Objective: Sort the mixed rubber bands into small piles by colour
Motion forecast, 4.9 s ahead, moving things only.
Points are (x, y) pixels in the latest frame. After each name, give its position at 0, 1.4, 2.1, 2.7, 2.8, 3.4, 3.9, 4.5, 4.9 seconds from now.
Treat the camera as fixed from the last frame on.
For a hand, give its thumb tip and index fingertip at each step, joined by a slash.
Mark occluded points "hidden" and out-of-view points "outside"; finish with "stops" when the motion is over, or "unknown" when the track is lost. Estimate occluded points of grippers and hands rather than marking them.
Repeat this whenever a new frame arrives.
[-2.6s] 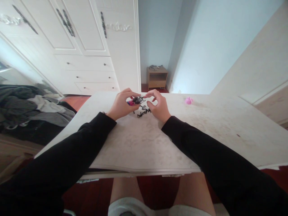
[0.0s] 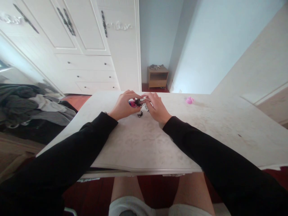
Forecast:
bunch of black rubber bands: (143, 112) (141, 112) (149, 110) stops
left hand: (140, 106)/(143, 101) (136, 95)/(132, 88) (138, 104)/(140, 98) (140, 106)/(142, 100) (140, 105)/(142, 100) (140, 107)/(144, 102) (141, 106)/(141, 101) (138, 98)/(137, 91) (139, 99)/(137, 91)
right hand: (145, 101)/(140, 98) (143, 117)/(134, 112) (146, 100)/(148, 100) (144, 101)/(142, 103) (146, 102)/(142, 102) (145, 102)/(145, 100) (140, 106)/(136, 97) (153, 106)/(151, 101) (152, 110)/(149, 108)

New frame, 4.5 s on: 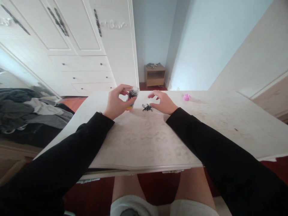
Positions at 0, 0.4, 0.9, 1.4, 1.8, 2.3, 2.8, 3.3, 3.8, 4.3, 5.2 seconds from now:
clear bottle of coloured rubber bands: (132, 97) (133, 98) (132, 101) (134, 102) (134, 103) (134, 103) (132, 98) (132, 98) (133, 99) (136, 103) (137, 101)
bunch of black rubber bands: (147, 107) (147, 107) (145, 109) (145, 109) (145, 109) (145, 109) (145, 109) (144, 109) (146, 104) (143, 100) hidden
left hand: (134, 97)/(133, 90) (135, 98)/(133, 90) (136, 106)/(139, 100) (140, 106)/(141, 99) (139, 106)/(141, 100) (140, 107)/(141, 100) (136, 101)/(135, 94) (136, 101)/(136, 94) (137, 103)/(137, 95) (139, 107)/(141, 101) (141, 102)/(139, 93)
right hand: (150, 105)/(148, 100) (150, 108)/(146, 106) (147, 100)/(149, 99) (141, 99)/(144, 97) (146, 102)/(143, 99) (146, 101)/(139, 97) (151, 100)/(146, 95) (145, 111)/(140, 107) (147, 105)/(146, 105) (140, 100)/(145, 101) (143, 99)/(140, 95)

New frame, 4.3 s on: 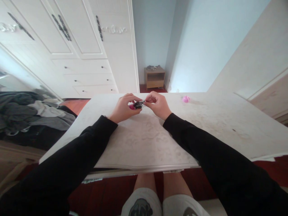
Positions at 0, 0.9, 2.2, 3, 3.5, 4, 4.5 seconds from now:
clear bottle of coloured rubber bands: (137, 105) (138, 103) (138, 106) (165, 101) (166, 104) (167, 108) (166, 105)
pink bottle cap: (185, 99) (185, 99) (186, 99) (182, 88) (180, 94) (181, 100) (183, 98)
left hand: (140, 109)/(142, 103) (142, 105)/(140, 96) (138, 101)/(135, 101) (172, 106)/(170, 98) (166, 111)/(165, 108) (165, 113)/(169, 108) (170, 109)/(168, 103)
right hand: (141, 103)/(146, 103) (144, 101)/(141, 98) (184, 103)/(182, 99) (176, 93)/(178, 88) (175, 96)/(173, 91) (172, 100)/(172, 100) (174, 96)/(176, 100)

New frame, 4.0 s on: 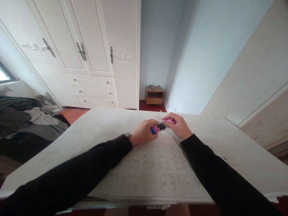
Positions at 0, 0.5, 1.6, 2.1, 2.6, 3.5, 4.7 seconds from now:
clear bottle of coloured rubber bands: (158, 128) (157, 124) (156, 123) (156, 123) (155, 121) (157, 124) (157, 126)
pink bottle cap: (169, 122) (171, 120) (167, 118) (167, 118) (164, 116) (168, 119) (171, 121)
left hand: (156, 133)/(159, 128) (160, 129)/(159, 123) (159, 128)/(159, 121) (160, 127)/(159, 120) (158, 126)/(157, 120) (160, 129)/(159, 122) (162, 131)/(161, 124)
right hand: (162, 120)/(163, 120) (164, 117)/(166, 121) (164, 115)/(166, 123) (167, 115)/(165, 114) (167, 115)/(165, 113) (165, 120)/(162, 117) (164, 118)/(170, 126)

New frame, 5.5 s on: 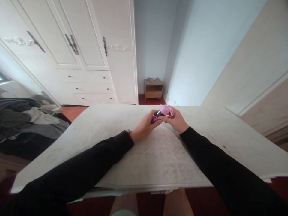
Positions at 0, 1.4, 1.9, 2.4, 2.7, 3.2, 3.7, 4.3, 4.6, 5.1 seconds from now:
clear bottle of coloured rubber bands: (158, 116) (158, 117) (158, 118) (156, 118) (155, 118) (155, 118) (155, 120) (155, 118) (152, 117) (144, 119)
pink bottle cap: (166, 110) (160, 107) (159, 107) (160, 109) (164, 113) (165, 114) (166, 115) (166, 114) (166, 115) (162, 118)
right hand: (158, 117)/(162, 113) (156, 126)/(154, 117) (155, 126)/(154, 117) (155, 123)/(154, 120) (161, 112)/(164, 112) (161, 115)/(161, 114) (160, 115)/(161, 117) (159, 116)/(161, 112) (160, 118)/(162, 114) (159, 120)/(158, 118)

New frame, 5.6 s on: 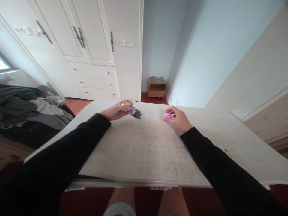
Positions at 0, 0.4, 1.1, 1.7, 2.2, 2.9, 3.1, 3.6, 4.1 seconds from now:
clear bottle of coloured rubber bands: (131, 110) (125, 108) (134, 113) (133, 113) (129, 110) (132, 112) (131, 112) (132, 113) (127, 108)
left hand: (132, 109)/(133, 105) (130, 108)/(132, 99) (137, 125)/(136, 120) (137, 125)/(135, 122) (136, 123)/(134, 119) (136, 125)/(135, 122) (136, 125)/(135, 122) (135, 126)/(134, 122) (135, 123)/(132, 119)
right hand: (164, 119)/(166, 113) (165, 120)/(165, 116) (164, 122)/(163, 117) (164, 122)/(163, 119) (164, 122)/(163, 119) (167, 118)/(166, 115) stops

